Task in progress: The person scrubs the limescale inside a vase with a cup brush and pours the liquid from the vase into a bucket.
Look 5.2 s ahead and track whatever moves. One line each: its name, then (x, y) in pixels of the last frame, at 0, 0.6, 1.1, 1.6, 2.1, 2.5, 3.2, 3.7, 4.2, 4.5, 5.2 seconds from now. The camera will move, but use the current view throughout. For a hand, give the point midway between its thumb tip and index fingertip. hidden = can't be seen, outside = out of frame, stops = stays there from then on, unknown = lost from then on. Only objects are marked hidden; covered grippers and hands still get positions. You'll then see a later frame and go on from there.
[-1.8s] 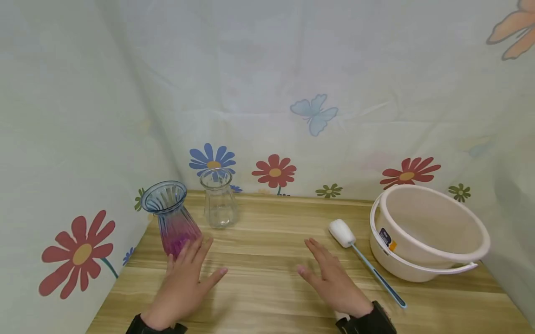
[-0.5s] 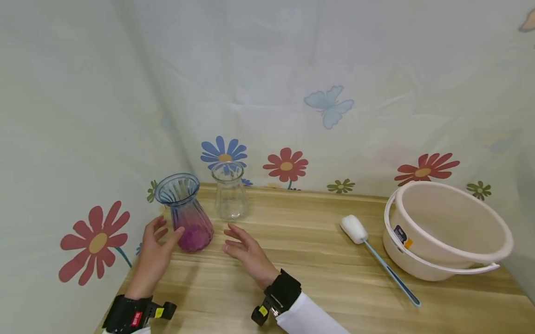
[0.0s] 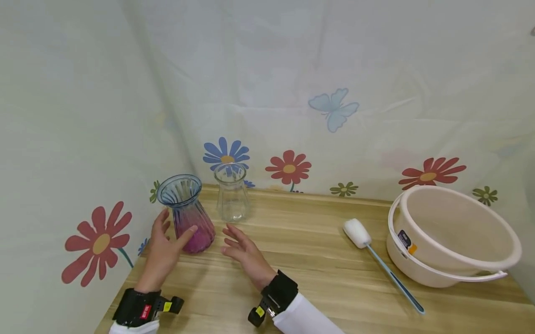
blue and purple glass vase: (188, 215) (188, 215) (188, 215) (188, 214) (192, 218) (205, 221) (233, 230) (257, 231) (289, 234) (303, 236) (315, 241)
left hand: (187, 215) (196, 208) (197, 206) (197, 205) (201, 209) (216, 213) (245, 221) (271, 220) (302, 222) (316, 225) (327, 228)
right hand: (231, 233) (218, 233) (209, 234) (208, 233) (213, 237) (226, 237) (240, 239) (260, 238) (288, 238) (301, 241) (313, 243)

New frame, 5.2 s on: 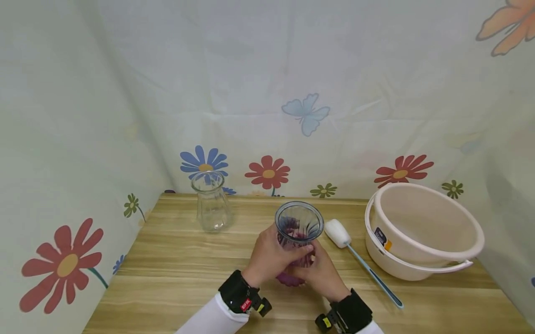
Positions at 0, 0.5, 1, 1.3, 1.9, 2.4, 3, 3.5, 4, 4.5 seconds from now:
right hand: (294, 247) (296, 247) (295, 248) (294, 250) (294, 251) (297, 250) (328, 248) (351, 253) (363, 263) (369, 271)

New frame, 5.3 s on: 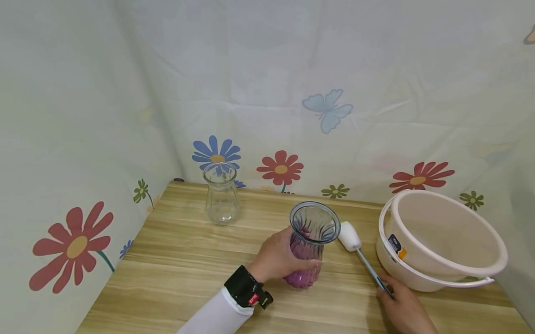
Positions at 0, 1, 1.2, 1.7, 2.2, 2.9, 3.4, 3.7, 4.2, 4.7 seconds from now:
white sponge cup brush with blue handle: (372, 268) (374, 264) (375, 264) (379, 263) (386, 262) (406, 255) (428, 240) (436, 236) (408, 233) (381, 225)
right hand: (376, 277) (383, 269) (385, 269) (390, 267) (400, 267) (430, 256) (468, 240) (483, 238) (451, 230) (414, 213)

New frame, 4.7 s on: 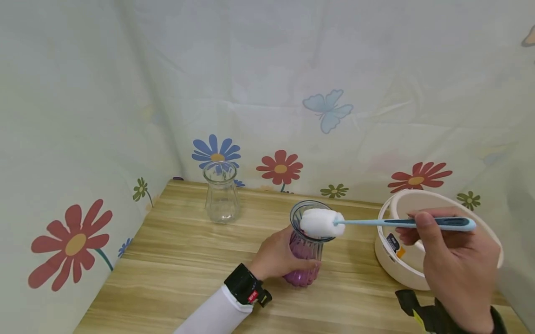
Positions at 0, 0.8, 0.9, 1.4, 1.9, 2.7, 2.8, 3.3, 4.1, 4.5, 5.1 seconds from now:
blue and purple glass vase: (308, 244) (308, 244) (308, 245) (308, 245) (308, 244) (312, 260) (311, 263) (309, 263) stops
white sponge cup brush with blue handle: (381, 223) (355, 206) (354, 206) (350, 203) (343, 201) (347, 214) (345, 219) (335, 227) (325, 245) (325, 248) (323, 252)
left hand: (317, 242) (317, 242) (317, 242) (317, 241) (318, 243) (321, 259) (321, 260) (320, 262) stops
right hand: (413, 212) (397, 166) (397, 166) (394, 168) (376, 164) (375, 176) (374, 180) (364, 192) (339, 210) (340, 216) (327, 223)

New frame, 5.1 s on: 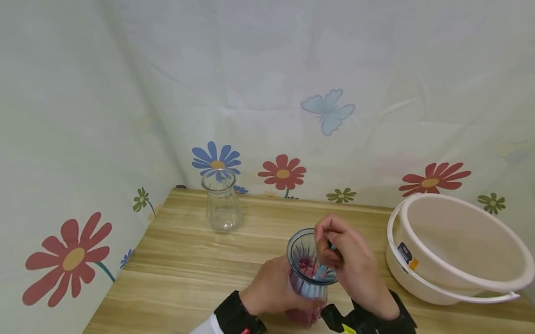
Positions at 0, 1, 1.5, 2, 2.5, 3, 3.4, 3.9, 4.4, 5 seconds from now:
white sponge cup brush with blue handle: (320, 267) (321, 272) (325, 269) (333, 268) (321, 270) (317, 272) (323, 269) (335, 269) (327, 267) (320, 267)
right hand: (325, 235) (328, 247) (350, 243) (375, 248) (344, 248) (334, 248) (351, 245) (388, 250) (367, 245) (348, 242)

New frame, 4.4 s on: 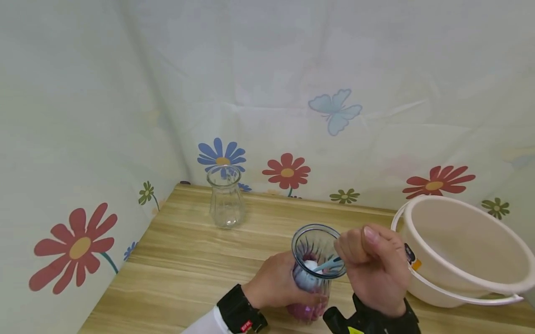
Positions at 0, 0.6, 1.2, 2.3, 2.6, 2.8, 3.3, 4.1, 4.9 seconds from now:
white sponge cup brush with blue handle: (333, 262) (325, 262) (328, 257) (329, 261) (323, 263) (319, 265) (321, 265) (332, 269) (320, 264)
right hand: (373, 241) (353, 238) (358, 234) (352, 247) (335, 248) (328, 252) (336, 256) (354, 267) (325, 249)

